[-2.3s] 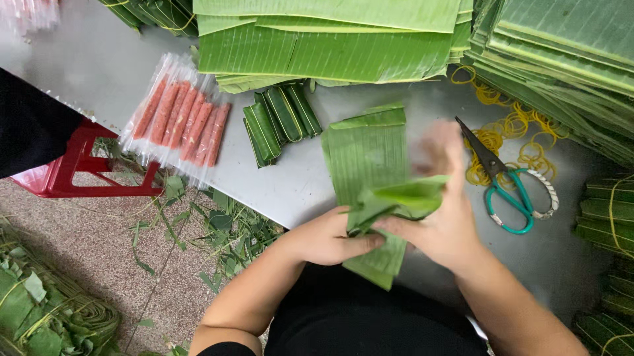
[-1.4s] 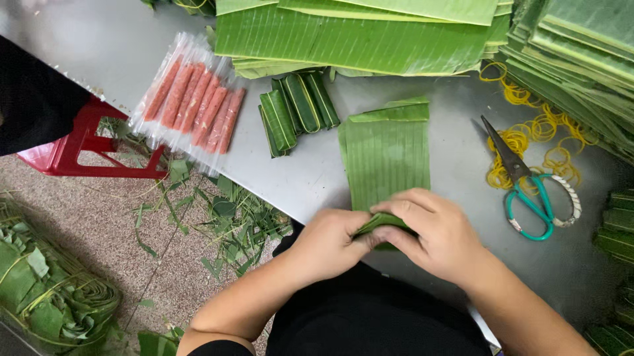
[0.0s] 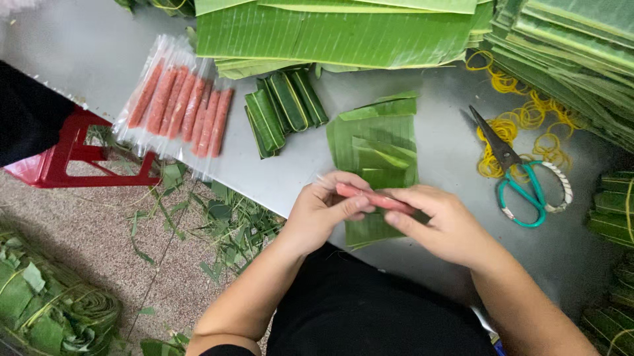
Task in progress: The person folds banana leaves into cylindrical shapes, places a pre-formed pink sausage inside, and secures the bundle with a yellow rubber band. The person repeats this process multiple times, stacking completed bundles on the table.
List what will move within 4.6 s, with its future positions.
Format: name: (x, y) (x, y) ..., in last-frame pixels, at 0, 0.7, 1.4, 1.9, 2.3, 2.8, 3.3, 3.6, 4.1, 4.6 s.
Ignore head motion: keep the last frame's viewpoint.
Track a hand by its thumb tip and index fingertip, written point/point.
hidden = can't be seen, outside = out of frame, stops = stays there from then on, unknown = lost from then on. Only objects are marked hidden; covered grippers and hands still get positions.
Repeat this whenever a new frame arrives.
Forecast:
folded banana leaf liner: (384, 170) (388, 168) (390, 169) (377, 157) (377, 199) (378, 203) hidden hidden hidden hidden
banana leaf wrapper: (372, 138) (372, 138) (372, 138) (398, 182) (401, 159) (398, 166) (404, 170) (403, 165) (406, 151) (407, 124)
left hand: (362, 200)/(366, 187) (369, 199)/(360, 189) (375, 191)/(376, 171) (378, 246)/(384, 233) (373, 247)/(380, 229) (378, 204)/(377, 187) (381, 219)/(388, 194) (383, 191)/(387, 172) (384, 169)/(381, 151) (384, 142)/(383, 104)
right hand: (391, 217)/(384, 193) (391, 198)/(398, 190) (395, 189)/(397, 168) (395, 177)/(393, 159) (398, 220)/(393, 201) (395, 210)/(393, 193) (396, 215)/(395, 195) (399, 197)/(400, 182) (401, 179)/(398, 158) (408, 143)/(399, 117)

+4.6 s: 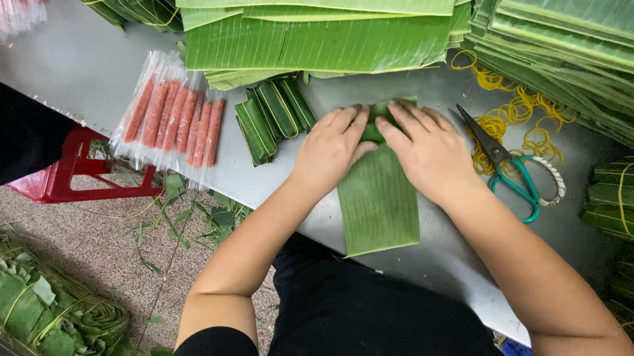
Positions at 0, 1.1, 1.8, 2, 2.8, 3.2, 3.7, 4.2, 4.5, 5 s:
banana leaf wrapper: (376, 127) (370, 205) (377, 224) (378, 223) (384, 219) (380, 225) (361, 212) (345, 197) (349, 214) (355, 192)
yellow rubber band: hidden hidden hidden hidden hidden hidden hidden hidden (390, 184) (354, 193)
left hand: (370, 145)/(365, 108) (368, 234)/(369, 165) (368, 229)/(385, 193) (355, 222)/(391, 206) (368, 245)/(385, 193) (377, 237)/(387, 209) (379, 246)/(355, 176) (351, 243)/(351, 157) (352, 261)/(370, 173) (353, 231)/(362, 157)
right hand: (394, 145)/(382, 120) (372, 242)/(373, 188) (370, 228)/(365, 210) (362, 229)/(363, 213) (393, 208)/(384, 200) (392, 215)/(390, 208) (432, 103)/(436, 98) (399, 173)/(397, 168) (405, 170)/(398, 180) (366, 234)/(375, 232)

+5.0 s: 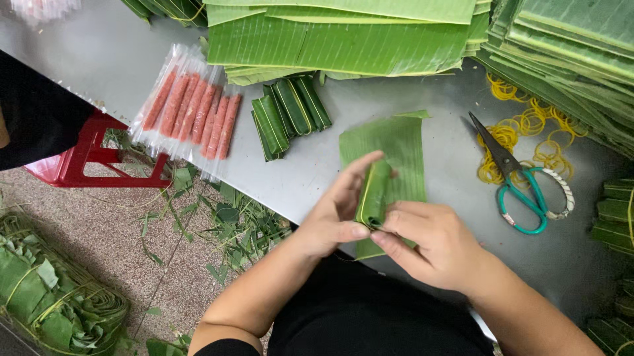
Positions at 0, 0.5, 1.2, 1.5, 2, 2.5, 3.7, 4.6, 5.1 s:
banana leaf wrapper: (373, 195) (355, 208) (367, 227) (326, 203) (244, 132) (241, 146) stops
large banana leaf liner: hidden hidden (344, 15) (344, 15) (349, 12) (382, 55) (365, 145) (360, 161) (239, 152)
yellow rubber band: (367, 196) (397, 184) (390, 224) (331, 204) hidden hidden hidden hidden hidden
left hand: (366, 234)/(376, 161) (385, 228)/(332, 189) (365, 270)/(378, 186) (330, 240)/(329, 158) (281, 165)/(287, 122) (334, 191)/(353, 150) (335, 180)/(336, 164) (347, 187)/(353, 163) (232, 148)/(241, 126)
right hand: (377, 238)/(386, 236) (420, 199)/(393, 169) (390, 203)/(377, 199) (397, 143)/(389, 154) (422, 32)/(427, 23) (425, 119)/(436, 98) (369, 225)/(365, 204) (372, 217)/(370, 193) (470, 193)/(450, 223)

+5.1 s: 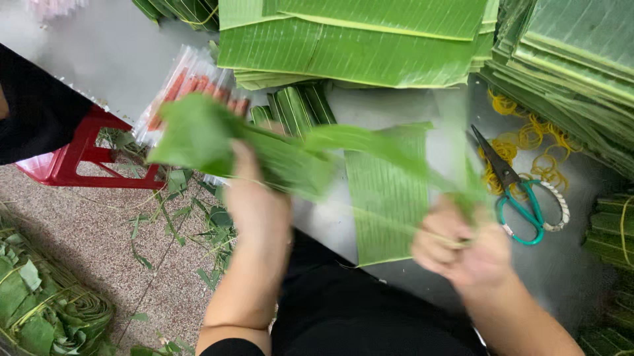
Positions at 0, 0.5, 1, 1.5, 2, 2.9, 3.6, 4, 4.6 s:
large banana leaf liner: (253, 148) (77, 204) (348, 230) (374, 248) (386, 185) (390, 183) (391, 183) (393, 182) (393, 170)
pink sausage in plastic: (234, 128) (234, 128) (234, 128) (234, 128) (235, 123) (340, 191) (391, 201) (398, 200) hidden
left hand: (243, 144)/(253, 123) (41, 204)/(5, 180) (330, 193)/(355, 192) (381, 257)/(378, 247) (237, 133)/(231, 124) (337, 200)/(336, 179) (369, 204)/(361, 204) (388, 217)/(389, 199) (387, 191)/(383, 173)
right hand: (479, 200)/(458, 229) (366, 241)/(353, 228) (362, 253)/(342, 232) (378, 228)/(403, 229) (390, 222)/(370, 203) (397, 225)/(391, 197) (410, 206)/(420, 206) (410, 219)/(405, 199) (400, 194)/(400, 175)

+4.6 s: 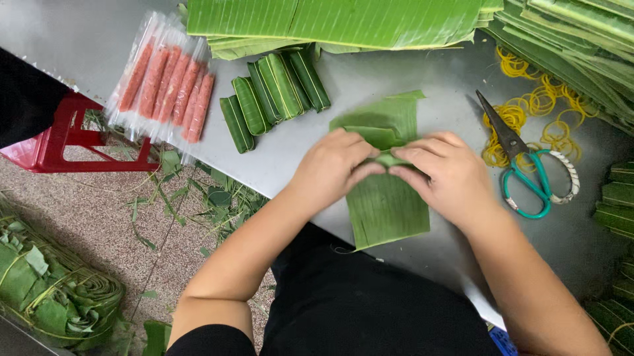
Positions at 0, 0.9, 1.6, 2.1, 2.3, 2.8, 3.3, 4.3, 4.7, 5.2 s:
banana leaf wrapper: (384, 188) (369, 147) (380, 151) (379, 138) (378, 132) (378, 116) (362, 188) (360, 226) (373, 224) (388, 222)
large banana leaf liner: (384, 150) (360, 194) hidden hidden hidden hidden hidden hidden hidden hidden
left hand: (379, 173)/(374, 154) (350, 215)/(363, 200) (368, 195)/(367, 178) (370, 170)/(372, 148) (366, 165)/(369, 140) (361, 138)/(366, 102) (364, 207)/(372, 176) (367, 232)/(379, 184) (350, 225)/(398, 220) (371, 255)/(393, 189)
right hand: (393, 175)/(392, 155) (379, 211)/(373, 190) (379, 197)/(382, 176) (385, 176)/(384, 152) (385, 164)/(383, 142) (385, 139)/(386, 110) (384, 209)/(382, 163) (364, 247)/(356, 201) (355, 234)/(356, 213) (395, 184)/(379, 181)

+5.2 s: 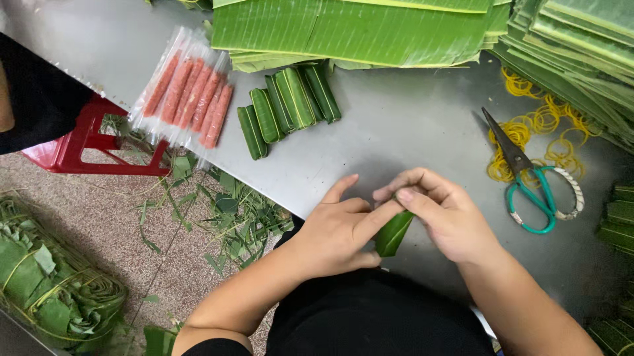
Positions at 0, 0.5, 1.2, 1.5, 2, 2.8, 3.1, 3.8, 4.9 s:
banana leaf wrapper: (394, 229) (401, 243) (391, 225) (381, 216) (368, 190) (344, 201) (366, 203) (373, 230) (268, 111)
yellow rubber band: hidden hidden hidden (420, 176) (374, 193) (384, 213) (405, 219) (383, 231) hidden
left hand: (377, 262)/(401, 197) (386, 272)/(404, 201) (396, 265)/(386, 180) (380, 267)/(386, 169) (384, 239)/(369, 153) (365, 231)/(319, 153) (386, 240)/(350, 160) (359, 272)/(382, 179) (338, 154)/(341, 119)
right hand: (403, 193)/(386, 189) (411, 209)/(404, 206) (538, 143)/(544, 140) (456, 194)/(458, 187) (400, 243)/(401, 242) (446, 238)/(403, 224) (395, 221)/(376, 185) (410, 189)/(391, 195) (565, 47)/(583, 31)

